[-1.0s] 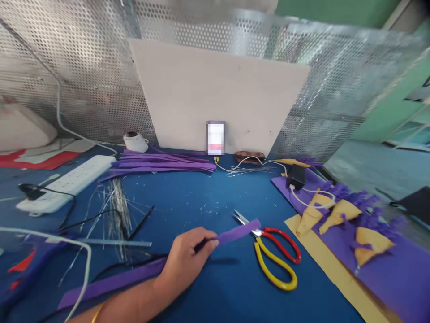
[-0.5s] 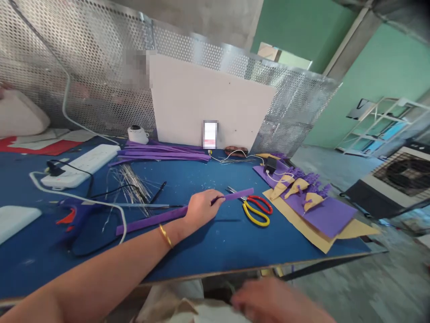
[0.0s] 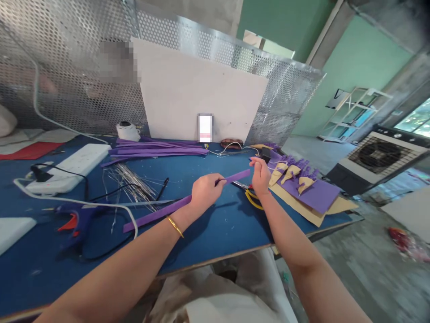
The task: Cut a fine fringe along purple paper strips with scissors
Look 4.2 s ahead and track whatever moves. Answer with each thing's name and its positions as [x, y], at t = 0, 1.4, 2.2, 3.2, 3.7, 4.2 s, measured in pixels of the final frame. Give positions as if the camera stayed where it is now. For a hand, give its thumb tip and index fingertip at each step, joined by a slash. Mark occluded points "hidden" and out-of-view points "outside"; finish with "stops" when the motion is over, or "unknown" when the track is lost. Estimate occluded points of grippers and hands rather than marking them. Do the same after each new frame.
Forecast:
purple paper strip: [188, 200] [179, 201] [226, 185] [230, 184] [228, 185] [222, 199]
left hand: [224, 181]/[225, 184] [222, 184]/[218, 193] [227, 186]/[222, 195] [229, 186]/[224, 195] [230, 186]/[225, 194] [231, 190]/[227, 196]
right hand: [248, 162]/[251, 156] [244, 169]/[237, 175] [235, 178]/[235, 189] [235, 176]/[235, 188] [234, 185]/[235, 193] [231, 190]/[225, 188]

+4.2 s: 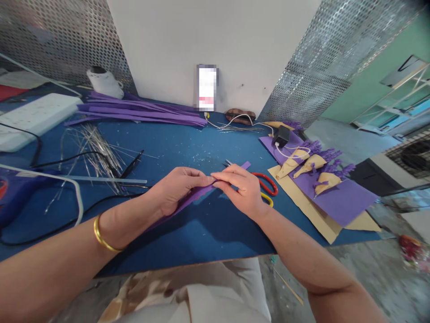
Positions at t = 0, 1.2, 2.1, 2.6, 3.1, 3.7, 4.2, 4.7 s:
purple paper strip: [200, 192] [196, 185] [227, 176] [226, 175] [240, 159] [237, 160] [248, 168] [233, 165]
left hand: [217, 181]/[209, 188] [213, 171]/[209, 176] [221, 177]/[228, 185] [221, 186]/[220, 192] [209, 162]/[205, 172] [208, 161]/[207, 157] [214, 169]/[215, 165] [210, 166]/[209, 160]
right hand: [216, 181]/[209, 178] [232, 170]/[230, 186] [225, 168]/[231, 173] [226, 166]/[227, 171] [246, 149]/[240, 157] [244, 152]/[239, 154] [226, 167]/[224, 161] [233, 164]/[232, 165]

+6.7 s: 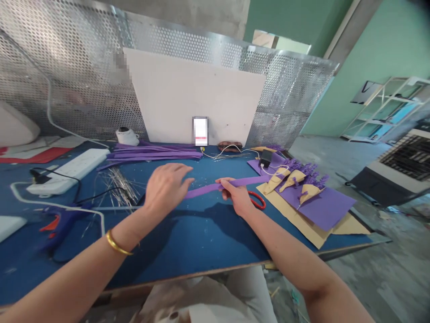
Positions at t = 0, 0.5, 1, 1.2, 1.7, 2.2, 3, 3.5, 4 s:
purple paper strip: [205, 189] [206, 184] [185, 183] [172, 176] [186, 188] [160, 186] [165, 193] [167, 194] [168, 195]
left hand: [193, 178]/[194, 171] [203, 183]/[199, 192] [181, 179]/[178, 182] [173, 175]/[171, 175] [188, 184]/[186, 193] [204, 193]/[206, 192] [207, 195]/[208, 196] [210, 198]/[208, 200] [212, 200]/[204, 205]
right hand: [220, 180]/[217, 179] [225, 175]/[222, 176] [218, 183]/[216, 182] [218, 183]/[217, 182] [224, 180]/[222, 185] [213, 193]/[212, 193] [212, 196]/[209, 199] [213, 198]/[211, 202] [218, 193]/[218, 199]

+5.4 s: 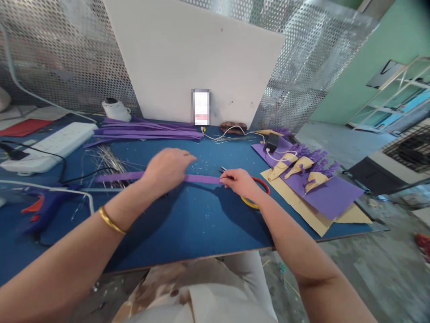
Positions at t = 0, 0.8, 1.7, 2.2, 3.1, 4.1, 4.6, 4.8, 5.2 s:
purple paper strip: [187, 179] [148, 193] [135, 198] [138, 198] [149, 196] [156, 198] [158, 199] [153, 195] [148, 188]
scissors with red and yellow handles: [249, 193] [249, 193] [242, 181] [243, 181] [233, 168] [230, 177] [231, 181] [231, 177] [229, 184]
left hand: [188, 167]/[198, 166] [217, 178]/[214, 184] [208, 170]/[208, 173] [207, 168]/[209, 169] [213, 179]/[212, 181] [222, 184]/[222, 189] [225, 186]/[223, 193] [214, 172]/[213, 179] [208, 164]/[205, 170]
right hand: [218, 182]/[218, 179] [234, 174]/[236, 170] [244, 185]/[244, 175] [244, 183]/[243, 173] [223, 180]/[227, 177] [219, 188]/[226, 186] [222, 191]/[226, 190] [221, 189]/[227, 183] [216, 198]/[227, 189]

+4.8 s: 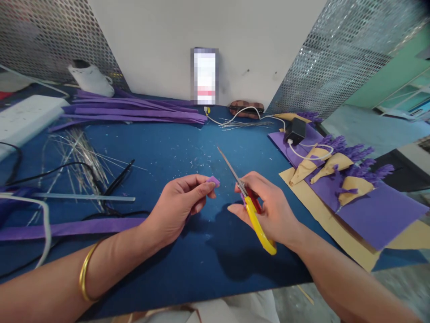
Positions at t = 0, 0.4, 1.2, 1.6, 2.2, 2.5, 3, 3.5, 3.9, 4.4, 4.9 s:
purple paper strip: [118, 225] [102, 219] [108, 219] [110, 219] [112, 219] [112, 221] [104, 224] [100, 224] [91, 223] [101, 222] [101, 221]
scissors with red and yellow handles: [247, 200] [242, 205] [239, 211] [240, 213] [240, 212] [237, 208] [235, 200] [233, 199] [233, 197] [233, 204] [232, 203]
left hand: [218, 182]/[216, 190] [210, 171]/[206, 178] [211, 177]/[210, 185] [213, 178]/[210, 186] [213, 178]/[209, 187] [212, 175]/[210, 185] [208, 173]/[205, 182] [206, 170]/[202, 181] [203, 169]/[201, 177] [208, 175]/[207, 182] [206, 174]/[205, 182]
right hand: [228, 207]/[237, 197] [220, 217]/[236, 200] [216, 227]/[233, 206] [217, 222]/[236, 211] [218, 221]/[236, 210] [216, 228]/[226, 198] [222, 210]/[235, 176] [222, 211]/[222, 180] [225, 218]/[222, 185] [219, 228]/[220, 191] [221, 223]/[218, 189]

